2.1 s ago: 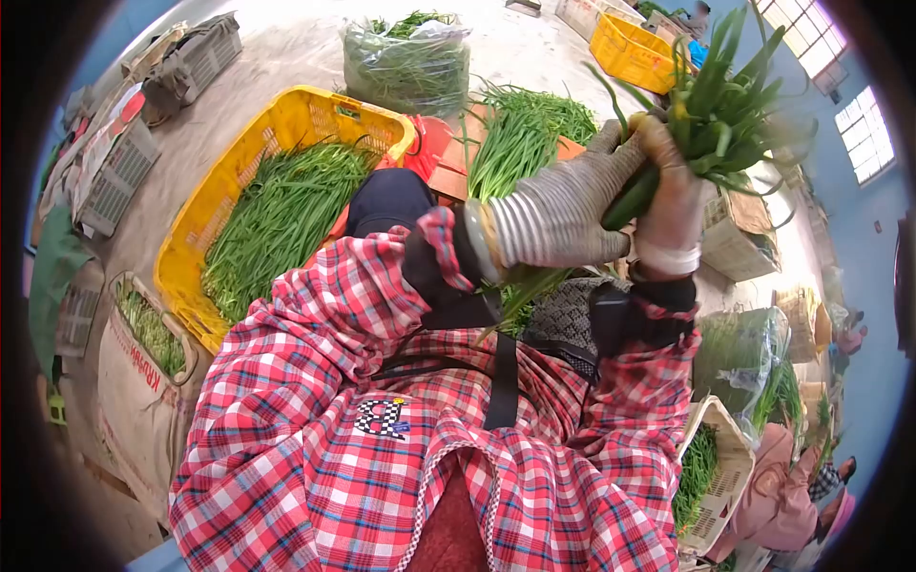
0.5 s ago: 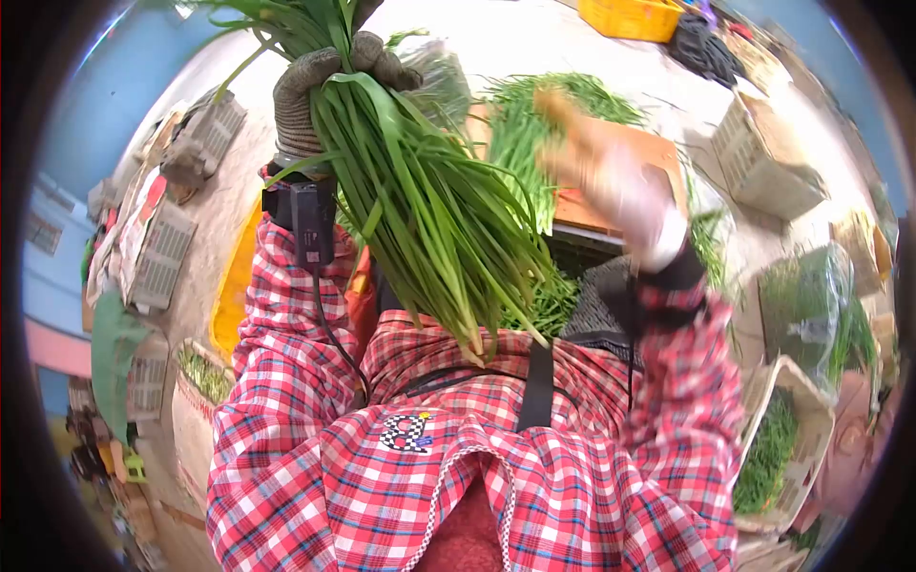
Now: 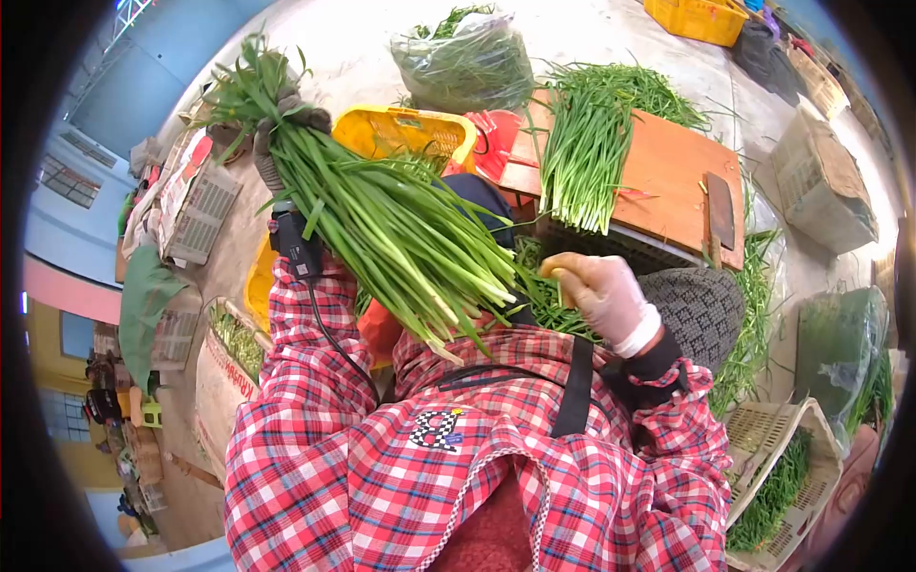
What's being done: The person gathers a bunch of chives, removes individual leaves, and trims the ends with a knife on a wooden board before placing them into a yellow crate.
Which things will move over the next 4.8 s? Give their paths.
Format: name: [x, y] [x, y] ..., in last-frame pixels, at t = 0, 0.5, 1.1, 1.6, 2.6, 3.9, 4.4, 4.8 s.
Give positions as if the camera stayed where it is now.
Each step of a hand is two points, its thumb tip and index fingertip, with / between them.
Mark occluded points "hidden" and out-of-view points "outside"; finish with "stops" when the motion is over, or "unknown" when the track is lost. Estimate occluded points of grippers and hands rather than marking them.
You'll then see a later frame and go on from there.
bunch of green chives: [369, 207] [360, 232] [369, 235] [386, 201] [403, 238] [391, 242] [398, 251] [407, 242]
left hand: [258, 125]/[278, 97] [228, 153]/[242, 126] [245, 147]/[262, 123] [272, 164]/[290, 147] [320, 213]/[335, 208] [305, 197]/[319, 189] [314, 194]/[330, 188] [328, 202]/[348, 194]
right hand: [560, 275]/[547, 271] [519, 285]/[514, 260] [512, 237]/[503, 242] [491, 276]/[492, 218] [604, 292]/[600, 280] [492, 266]/[497, 262] [497, 209]/[489, 171] [613, 276]/[611, 280]

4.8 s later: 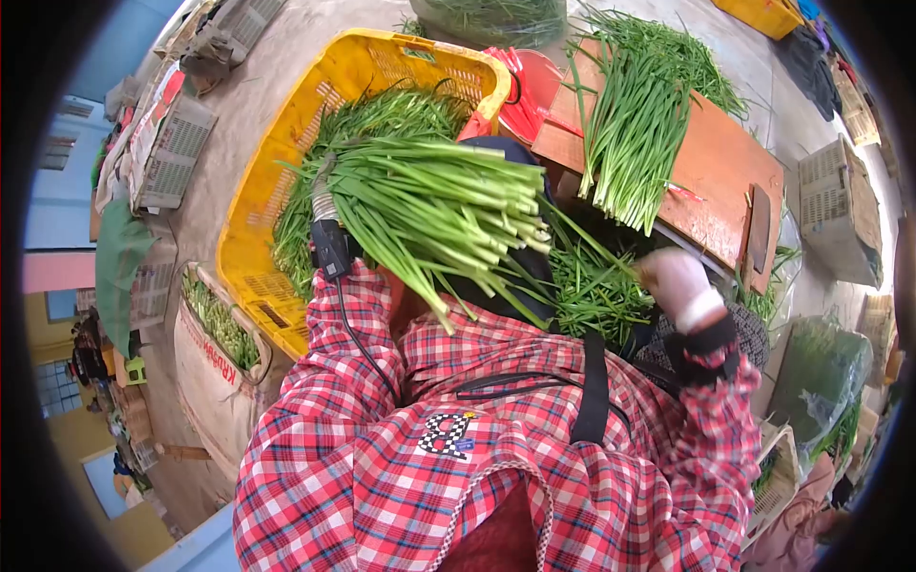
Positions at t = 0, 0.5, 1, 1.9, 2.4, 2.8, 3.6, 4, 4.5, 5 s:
bunch of green chives: [418, 203] [415, 176] [410, 177] [412, 179] [415, 172] [411, 180] [423, 168] [423, 168] [424, 172] [426, 185]
left hand: [323, 150]/[349, 141] [323, 181]/[344, 175] [323, 191]/[341, 186] [326, 188]/[343, 181] [338, 193]/[350, 181] [334, 197]/[346, 182] [346, 200]/[361, 186] [342, 199]/[359, 186] [349, 196]/[363, 189] [324, 192]/[347, 179]
right hand: [647, 277]/[643, 279] [503, 256]/[523, 224] [649, 301]/[642, 269] [547, 189]/[548, 168] [615, 278]/[616, 243] [574, 242]/[571, 237] [570, 306]/[584, 310] [538, 272]/[541, 274] [627, 290]/[631, 270] [559, 294]/[567, 292]

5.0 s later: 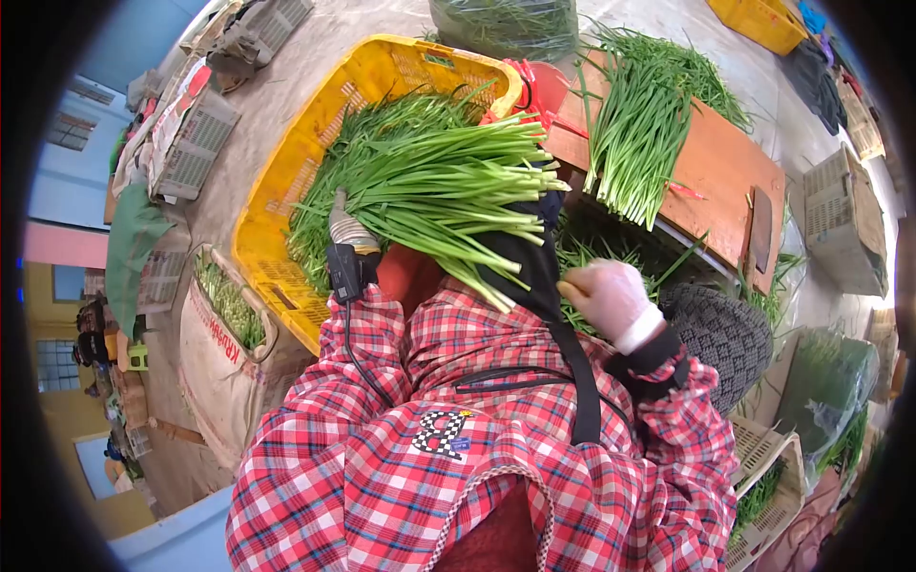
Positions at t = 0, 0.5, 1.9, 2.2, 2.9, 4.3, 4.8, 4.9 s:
bunch of green chives: [437, 186] [447, 183] [432, 198] [433, 210] [417, 205] [429, 201] [435, 197] [434, 195]
left hand: [337, 187]/[360, 177] [347, 185]/[372, 176] [331, 169]/[351, 151] [326, 166]/[343, 148] [300, 133]/[325, 114] [322, 123]/[350, 105] [335, 115]/[364, 99] [335, 121]/[360, 104]
right hand: [563, 289]/[571, 288] [510, 296]/[516, 271] [549, 215]/[548, 208] [568, 244]/[566, 238] [598, 153]/[579, 103] [659, 289]/[655, 257] [534, 281]/[539, 269] [742, 385]/[725, 373]

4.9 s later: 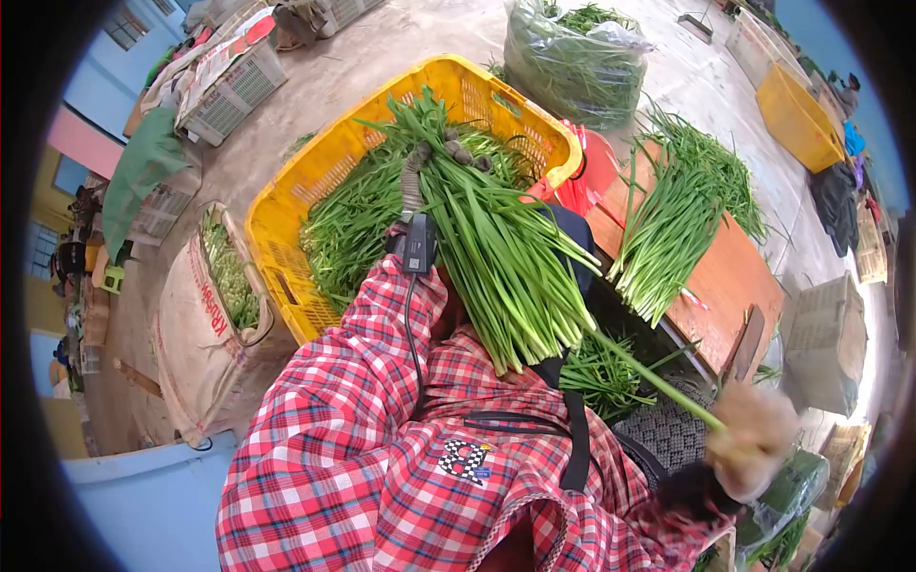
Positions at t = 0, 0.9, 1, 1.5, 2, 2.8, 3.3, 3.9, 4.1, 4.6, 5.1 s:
bunch of green chives: [490, 243] [493, 235] [497, 234] [713, 296] [694, 382] [720, 349] [701, 362] [663, 366] [661, 368] [676, 368] [662, 362]
left hand: [420, 141]/[448, 133] [429, 128]/[459, 120] [435, 122]/[463, 119] [764, 311]/[761, 288] [766, 359]/[760, 276] [718, 321]/[717, 360] [674, 388]/[673, 385] [628, 378]/[636, 386] [636, 384]/[642, 387] [648, 392]/[650, 394] [620, 382]/[629, 384]
right hand: [722, 451]/[713, 443] [631, 362]/[624, 352] [658, 387]/[660, 368] [781, 306]/[768, 251] [778, 396]/[766, 345] [595, 403]/[598, 392] [654, 485]/[658, 476] [714, 461]/[704, 451] [771, 486]/[759, 486] [739, 456]/[754, 435] [739, 454]/[752, 443]

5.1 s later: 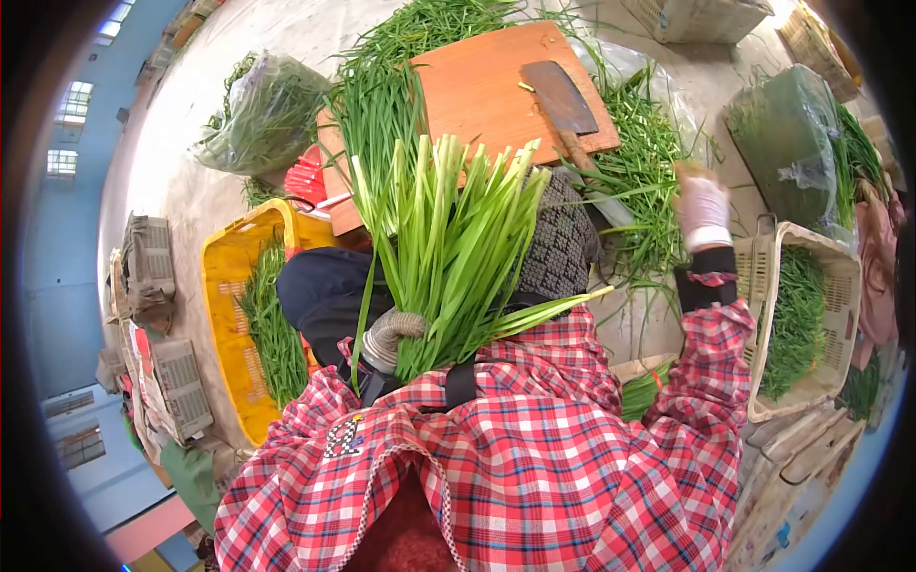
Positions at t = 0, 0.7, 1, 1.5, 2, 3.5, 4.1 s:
bunch of green chives: [444, 260] [454, 264] [460, 271] [461, 277] [455, 268] [439, 269] [443, 277]
left hand: [410, 329]/[441, 307] [412, 324]/[444, 304] [415, 315]/[446, 302] [419, 317]/[460, 293] [407, 301]/[444, 279] [431, 339]/[456, 296] [433, 349]/[460, 310]
right hand: [681, 190]/[680, 166] [567, 216]/[553, 182] [571, 224]/[563, 189] [583, 214]/[587, 217] [540, 241]/[539, 224] [600, 233]/[596, 228] [680, 189]/[671, 161]

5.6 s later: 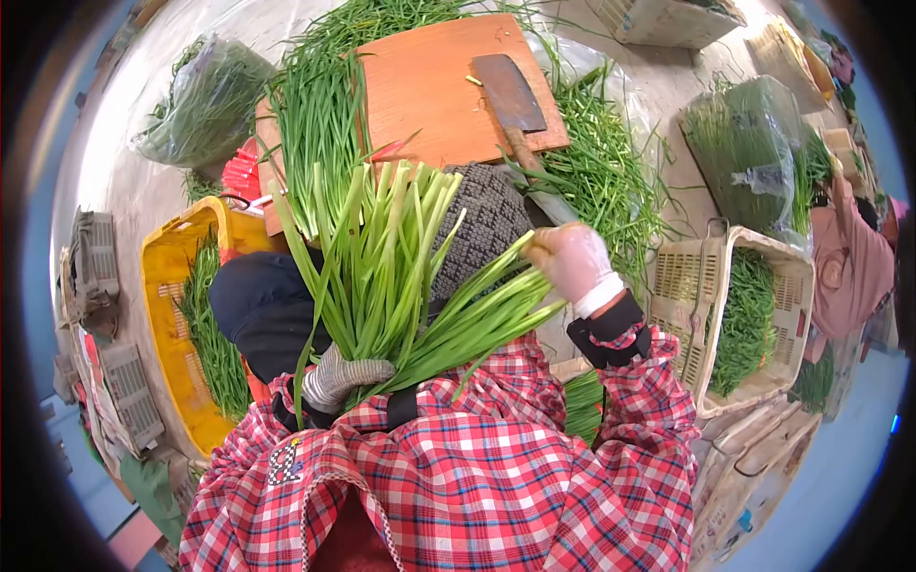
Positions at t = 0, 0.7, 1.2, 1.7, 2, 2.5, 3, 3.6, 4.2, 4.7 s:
bunch of green chives: [401, 286] [378, 289] [380, 293] [388, 289] [386, 289] [382, 289] [399, 291] [412, 292] stops
left hand: [391, 374]/[409, 331] [364, 344]/[396, 309] [373, 357]/[401, 318] [361, 361]/[409, 325] [369, 372]/[409, 333] [365, 363]/[411, 325] [365, 363]/[419, 334] [356, 348]/[386, 326] [348, 338]/[388, 314] [350, 337]/[388, 313]
right hand: [528, 249]/[534, 245] [533, 287]/[525, 263] [541, 263]/[535, 255] [529, 218]/[523, 215] [540, 254]/[534, 240] [541, 255]/[538, 251] [502, 195]/[493, 160] [502, 223]/[494, 219] [616, 212]/[610, 164] [514, 235]/[500, 225]

